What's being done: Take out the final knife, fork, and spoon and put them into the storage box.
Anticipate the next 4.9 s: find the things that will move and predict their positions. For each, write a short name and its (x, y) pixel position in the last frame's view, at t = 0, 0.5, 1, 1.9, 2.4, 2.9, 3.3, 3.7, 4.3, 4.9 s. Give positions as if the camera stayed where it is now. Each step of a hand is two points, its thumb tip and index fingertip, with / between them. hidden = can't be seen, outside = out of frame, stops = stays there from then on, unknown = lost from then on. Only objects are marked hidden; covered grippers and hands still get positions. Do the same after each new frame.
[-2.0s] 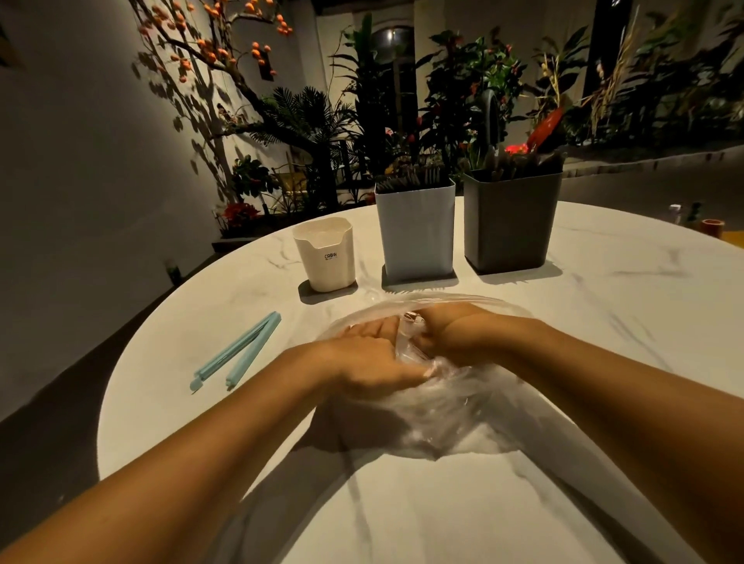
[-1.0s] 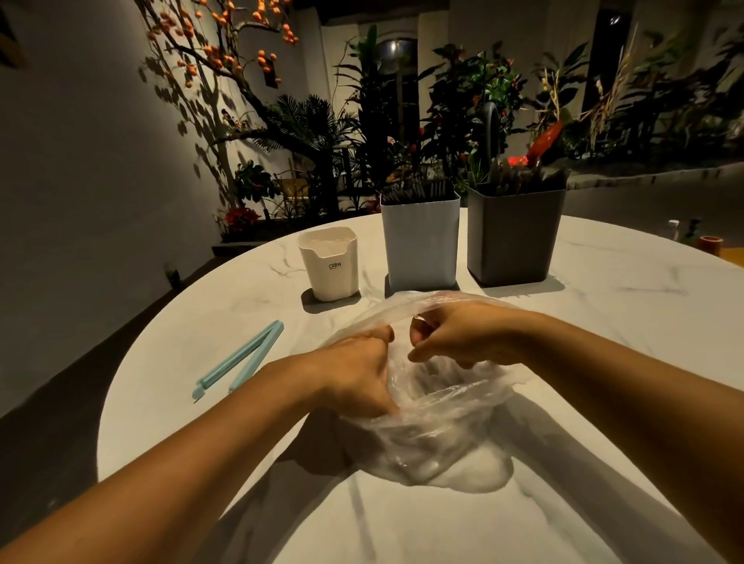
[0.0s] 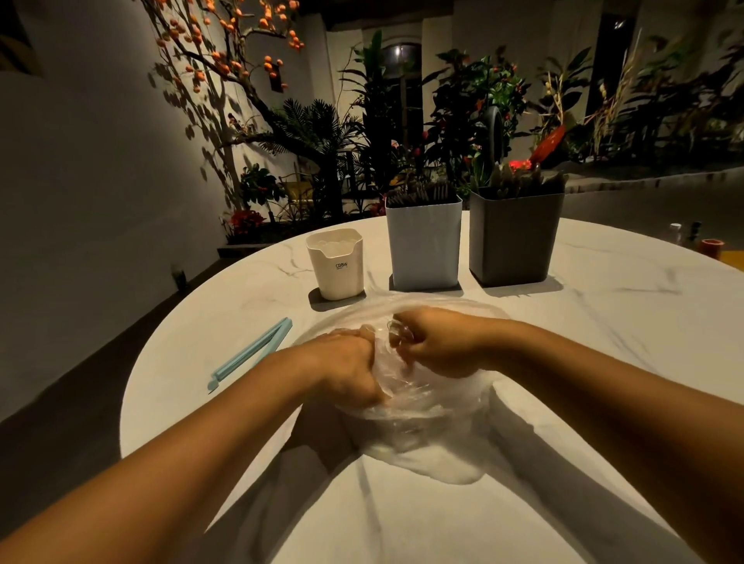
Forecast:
clear plastic bag: (416, 386) (399, 357) (421, 362) (454, 394) stops
bunch of clear plastic spoons: (398, 335) (396, 285) (448, 232) (400, 284) (358, 253) (387, 262) (386, 251) (374, 245) (328, 232) (343, 234)
left hand: (388, 396)/(383, 352) (398, 378)/(378, 331) (418, 384)/(393, 342) (388, 255)/(415, 255) (312, 220)/(378, 234) (355, 268)/(379, 283) (389, 270)/(404, 284) (365, 252)/(388, 264) (328, 242)/(350, 266) (345, 246)/(363, 269)
right hand: (398, 348)/(386, 339) (398, 298)/(383, 301) (436, 219)/(417, 225) (382, 279)/(358, 279) (337, 244)/(327, 270) (374, 245)/(358, 252) (377, 248)/(361, 263) (370, 233)/(345, 255) (388, 205)/(356, 233) (375, 224)/(364, 243)

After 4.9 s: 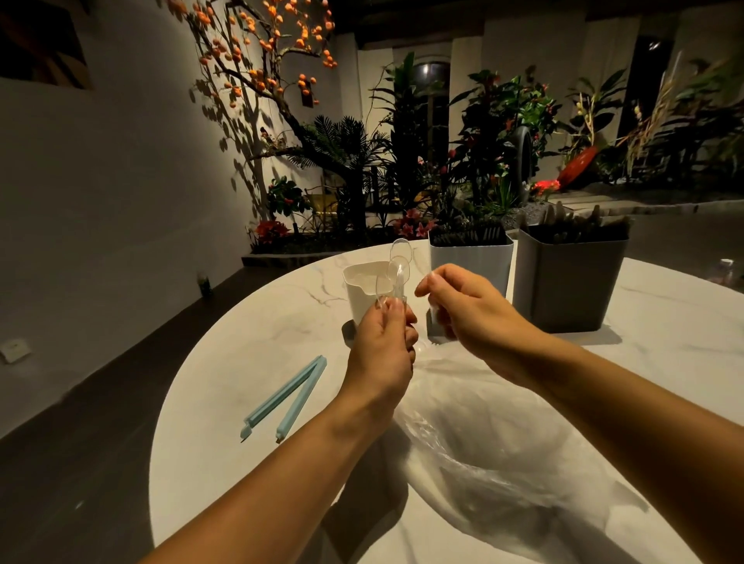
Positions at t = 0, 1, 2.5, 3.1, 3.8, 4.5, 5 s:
bunch of clear plastic spoons: (393, 283) (398, 304) (378, 275) (375, 285) (394, 259) (377, 245) (364, 235)
left hand: (394, 295)/(413, 321) (392, 304)/(415, 335) (362, 235)/(372, 248) (360, 228)/(380, 252) (362, 251)/(405, 266) (384, 270)/(394, 273) (370, 248)/(380, 259)
right hand: (429, 274)/(415, 293) (379, 279)/(374, 293) (369, 270)/(393, 281) (362, 293)/(380, 301) (377, 217)/(382, 250) (349, 222)/(370, 252) (362, 219)/(349, 220)

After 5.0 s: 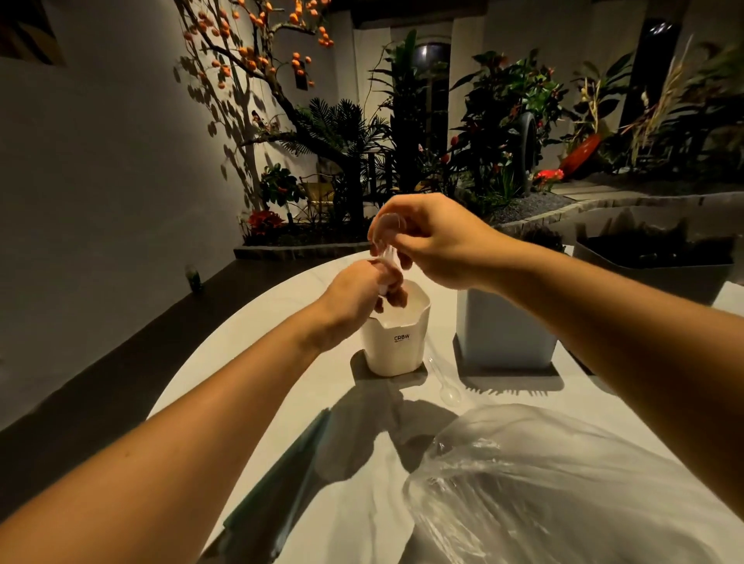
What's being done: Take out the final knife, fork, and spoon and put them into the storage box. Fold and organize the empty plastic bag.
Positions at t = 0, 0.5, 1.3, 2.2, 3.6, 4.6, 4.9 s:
clear plastic bag: (546, 494) (546, 494) (546, 494) (546, 494) (546, 494) (534, 475) (556, 465)
bunch of clear plastic spoons: (387, 256) (390, 292) hidden hidden hidden hidden hidden
clear plastic spoon: (442, 374) (442, 374) (442, 374) (475, 450) (380, 280) hidden hidden
left hand: (393, 270)/(407, 287) (369, 274)/(380, 274) (400, 279)/(399, 277) (451, 405)/(454, 367) (380, 288)/(391, 268) (517, 499)/(508, 423) (499, 353)/(503, 391)
right hand: (385, 235)/(368, 237) (390, 287)/(376, 282) (417, 306)/(427, 319) (453, 407)/(459, 394) (403, 280)/(394, 277) (592, 489)/(556, 500) (617, 560)/(553, 481)

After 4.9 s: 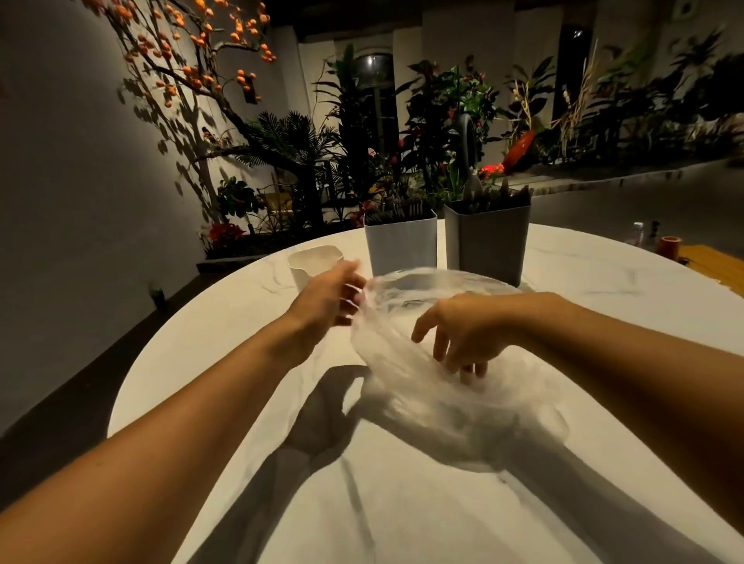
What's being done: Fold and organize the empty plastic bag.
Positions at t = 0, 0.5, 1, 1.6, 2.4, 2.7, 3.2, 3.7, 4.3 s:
clear plastic bag: (442, 361) (457, 357) (413, 320) (402, 374) (407, 338) (410, 320) (393, 326) (406, 316) (372, 324)
left hand: (360, 261)/(372, 290) (407, 355)/(402, 347) (375, 276)/(376, 271) (370, 322)/(384, 324) (367, 254)/(349, 267) (383, 270)/(368, 250) (390, 234)/(375, 241) (337, 246)/(357, 241) (369, 196)/(357, 227)
right hand: (436, 371)/(411, 345) (421, 266)/(441, 289) (413, 279)/(413, 264) (416, 352)/(399, 318) (405, 242)/(421, 246) (406, 219)/(427, 228) (402, 260)/(403, 258) (407, 215)/(428, 189) (402, 241)/(420, 235)

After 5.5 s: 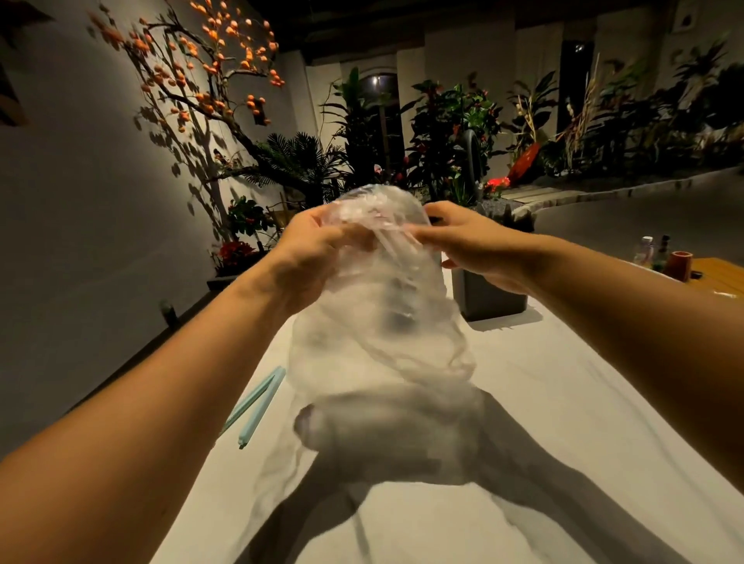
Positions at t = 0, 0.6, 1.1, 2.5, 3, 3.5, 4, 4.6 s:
clear plastic bag: (384, 320) (426, 304) (433, 254) (342, 409) stops
clear plastic spoon: hidden hidden hidden (432, 393) (441, 384) (437, 333) (398, 305) (337, 259)
clear plastic spoon: hidden hidden hidden (481, 403) (487, 397) (466, 383) (402, 303) (338, 255)
left hand: (376, 243)/(378, 220) (361, 254)/(364, 258) (404, 263)/(369, 219) (417, 402)/(439, 377) (439, 386)/(439, 370) (435, 335)/(441, 334) (400, 265)/(418, 305) (334, 245)/(337, 248)
right hand: (398, 237)/(400, 231) (404, 211)/(408, 214) (461, 215)/(451, 228) (471, 390)/(474, 373) (468, 394)/(469, 376) (469, 383)/(473, 374) (399, 294)/(397, 299) (346, 229)/(343, 227)

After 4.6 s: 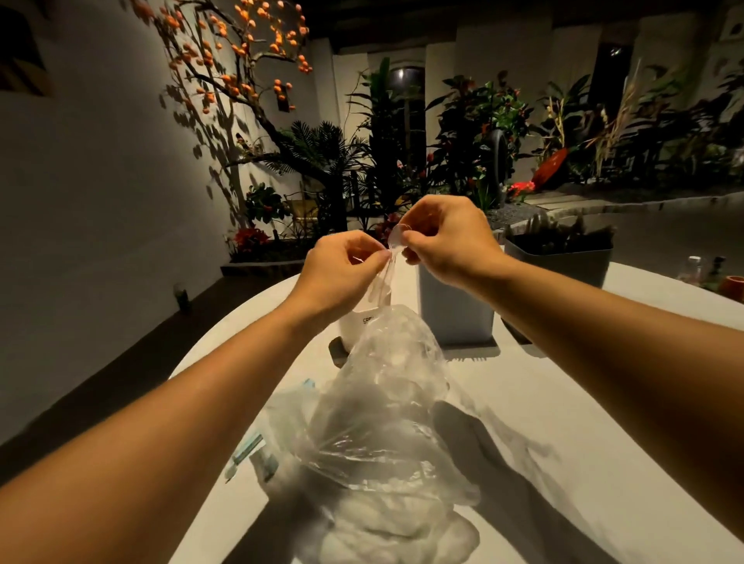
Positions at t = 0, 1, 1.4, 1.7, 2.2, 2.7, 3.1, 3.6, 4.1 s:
clear plastic bag: (378, 430) (378, 430) (378, 430) (378, 430) (372, 361) (354, 345) (350, 396) (426, 365) (738, 405)
light blue bag clip: (263, 436) (263, 436) (263, 436) (263, 436) (263, 436) (263, 436) (293, 411) (401, 361) outside
clear plastic spoon: (388, 265) (357, 299) hidden hidden hidden hidden hidden hidden hidden
clear plastic spoon: (392, 262) (360, 299) hidden hidden hidden hidden hidden hidden hidden
left hand: (387, 249)/(389, 253) (356, 293)/(354, 290) (331, 280)/(328, 285) (348, 370)/(326, 353) (390, 421)/(371, 329) (327, 361)/(323, 340) (294, 418)/(279, 412) (414, 351)/(395, 328) outside/(703, 365)
right hand: (402, 232)/(398, 229) (358, 291)/(355, 292) (332, 281)/(353, 286) (362, 453)/(352, 354) (354, 347)/(336, 354) (348, 352)/(340, 326) (343, 381)/(350, 364) (393, 339)/(408, 338) (708, 375)/(719, 372)

